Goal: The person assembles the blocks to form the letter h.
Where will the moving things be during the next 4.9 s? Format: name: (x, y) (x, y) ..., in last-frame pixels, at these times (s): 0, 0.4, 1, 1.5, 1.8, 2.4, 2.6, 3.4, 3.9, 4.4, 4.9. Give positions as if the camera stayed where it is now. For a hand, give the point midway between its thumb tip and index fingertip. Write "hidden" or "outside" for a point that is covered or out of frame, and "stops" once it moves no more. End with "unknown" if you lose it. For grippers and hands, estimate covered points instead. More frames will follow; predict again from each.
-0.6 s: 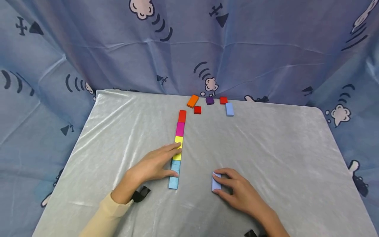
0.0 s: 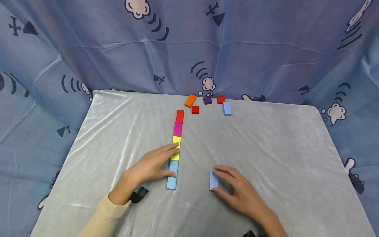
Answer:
periwinkle blue rectangular block: (227, 109) (227, 109) (227, 109) (227, 109) (227, 109) (227, 109) (227, 109) (227, 109) (226, 110) (225, 116) (224, 117)
right hand: (219, 180) (223, 174) (233, 158) (233, 142) (230, 137) (228, 126) (229, 122) (230, 109) (230, 111) (228, 115) (229, 117)

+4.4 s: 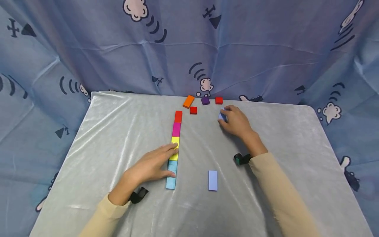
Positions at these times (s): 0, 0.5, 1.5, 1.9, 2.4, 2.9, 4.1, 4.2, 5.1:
periwinkle blue rectangular block: (223, 116) (222, 117) (222, 120) (219, 126) (215, 133) (213, 143) (213, 158) (213, 158) (213, 161)
right hand: (226, 116) (227, 117) (226, 120) (223, 125) (220, 131) (218, 142) (217, 157) (217, 158) (217, 161)

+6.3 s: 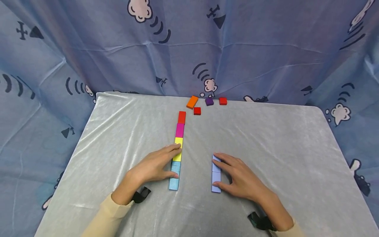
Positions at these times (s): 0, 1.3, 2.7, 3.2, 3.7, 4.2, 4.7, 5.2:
small red square block: (197, 111) (197, 111) (197, 111) (197, 111) (197, 111) (196, 112) (198, 117) (200, 121)
right hand: (219, 171) (217, 153) (208, 128) (204, 120) (200, 114) (199, 114) (201, 116) (204, 120)

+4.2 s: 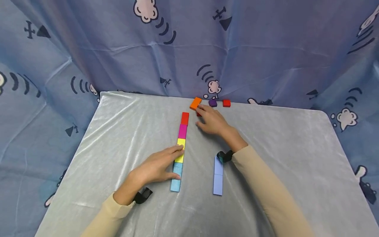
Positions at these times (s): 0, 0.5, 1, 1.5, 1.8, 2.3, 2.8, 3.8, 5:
small red square block: (199, 113) (201, 118) (203, 122) (206, 129) (208, 136) (214, 148) (217, 149) (219, 152) (219, 152)
right hand: (202, 116) (205, 118) (207, 122) (210, 129) (212, 136) (218, 148) (222, 149) (224, 151) (225, 155)

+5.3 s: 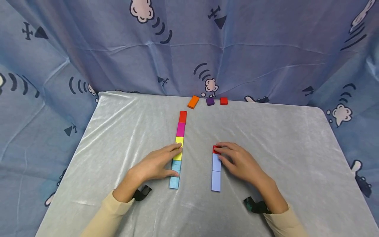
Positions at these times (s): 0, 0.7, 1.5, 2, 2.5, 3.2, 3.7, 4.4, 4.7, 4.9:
left hand: (187, 161) (187, 161) (187, 161) (186, 161) (186, 163) (188, 160) (193, 140) (199, 117) (200, 113) (201, 109)
right hand: (223, 153) (221, 160) (221, 167) stops

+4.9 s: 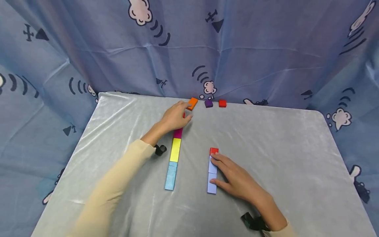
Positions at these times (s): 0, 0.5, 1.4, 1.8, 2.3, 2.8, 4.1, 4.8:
orange rectangular block: (192, 103) (192, 103) (193, 102) (194, 104) (195, 104) (196, 112) (192, 138) (191, 139)
left hand: (199, 111) (198, 103) (199, 105) (199, 107) (200, 108) (203, 114) (200, 138) (199, 140)

